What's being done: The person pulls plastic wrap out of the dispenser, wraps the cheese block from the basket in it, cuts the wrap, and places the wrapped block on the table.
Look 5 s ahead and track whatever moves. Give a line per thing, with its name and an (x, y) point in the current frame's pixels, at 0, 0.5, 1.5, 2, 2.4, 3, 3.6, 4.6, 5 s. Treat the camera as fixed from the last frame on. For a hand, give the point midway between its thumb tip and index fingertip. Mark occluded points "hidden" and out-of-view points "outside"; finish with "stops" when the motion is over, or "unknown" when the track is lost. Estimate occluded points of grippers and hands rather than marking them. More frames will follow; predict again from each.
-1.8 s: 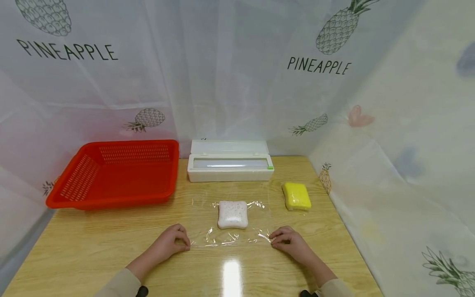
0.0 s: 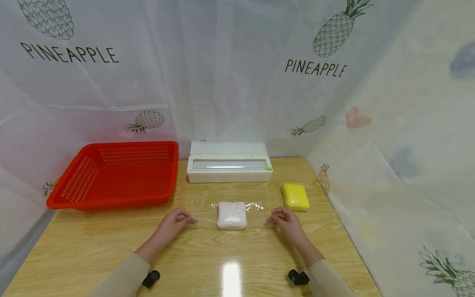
left hand: (189, 221) (194, 218) (198, 221) (198, 222) (198, 220) (198, 229) (220, 232) (226, 226) (226, 219)
right hand: (274, 219) (270, 219) (266, 221) (264, 222) (265, 220) (260, 226) (239, 225) (235, 226) (237, 215)

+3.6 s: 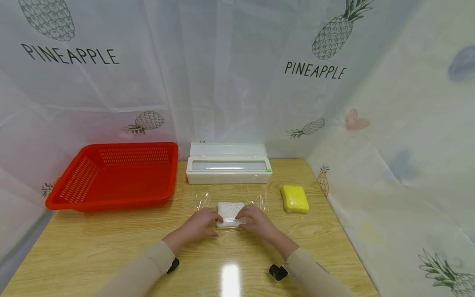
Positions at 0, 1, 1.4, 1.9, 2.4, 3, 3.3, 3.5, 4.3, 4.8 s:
slice of white bread: (231, 214) (230, 213) (231, 209) (231, 204) (231, 196) (231, 195) (231, 193) stops
clear plastic wrap sheet: (231, 210) (230, 209) (231, 206) (231, 201) (230, 195) (231, 193) stops
left hand: (219, 233) (225, 228) (225, 221) (226, 207) (226, 198) (227, 196) (227, 194) (227, 194) (225, 194) (211, 194)
right hand: (238, 227) (235, 227) (236, 216) (237, 210) (237, 199) (234, 193) (233, 194) (234, 193) (235, 192) (255, 189)

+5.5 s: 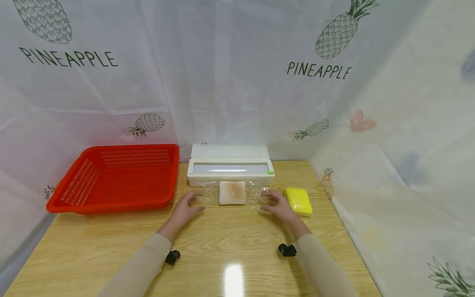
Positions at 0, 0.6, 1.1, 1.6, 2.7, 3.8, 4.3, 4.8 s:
left hand: (203, 203) (202, 196) (200, 196) (200, 194) (200, 193) (210, 191) (242, 182) (264, 174)
right hand: (264, 202) (264, 195) (265, 196) (263, 192) (262, 195) (273, 181) (273, 178) (273, 177)

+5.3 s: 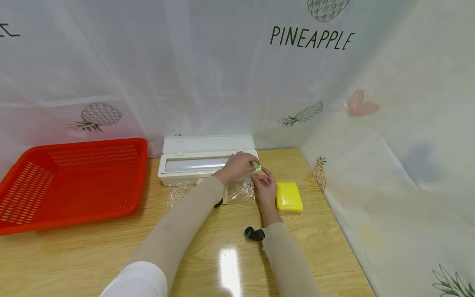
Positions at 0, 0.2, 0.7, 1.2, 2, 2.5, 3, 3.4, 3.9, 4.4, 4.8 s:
green slide cutter of the wrap dispenser: (258, 167) (258, 167) (255, 167) (255, 167) (236, 168) (212, 170) (191, 171) (177, 172) (160, 173) stops
left hand: (259, 167) (259, 166) (256, 168) (254, 169) (235, 171) (211, 172) (189, 174) (173, 175) (158, 174) (177, 177) (195, 181)
right hand: (259, 173) (258, 172) (257, 171) (257, 171) (255, 172) (256, 172) (256, 172) (256, 173) (256, 173) (258, 173) (247, 173)

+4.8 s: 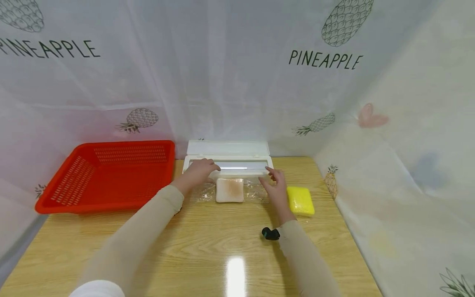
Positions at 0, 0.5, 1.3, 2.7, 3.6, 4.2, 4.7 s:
slice of white bread: (230, 190) (230, 190) (228, 194) (218, 211) (215, 218) stops
clear plastic wrap sheet: (230, 190) (230, 190) (229, 194) (221, 216) (217, 222) stops
left hand: (217, 179) (225, 183) (223, 192) (210, 217) (207, 232) (210, 262) (212, 267)
right hand: (263, 174) (231, 181) (229, 190) (237, 225) (234, 249) (234, 260) (236, 262)

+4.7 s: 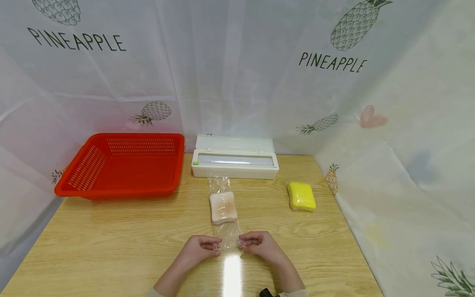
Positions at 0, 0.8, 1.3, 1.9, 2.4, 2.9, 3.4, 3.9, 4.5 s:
clear plastic wrap sheet: (224, 212) (223, 203) (222, 202) (223, 202) (223, 204) (222, 205) (222, 205) (222, 204) (229, 196)
left hand: (221, 252) (215, 222) (213, 205) (212, 204) (213, 208) (217, 207) (215, 209) (213, 210) (217, 200)
right hand: (243, 249) (240, 218) (236, 202) (234, 201) (234, 205) (229, 206) (232, 207) (233, 210) (236, 209)

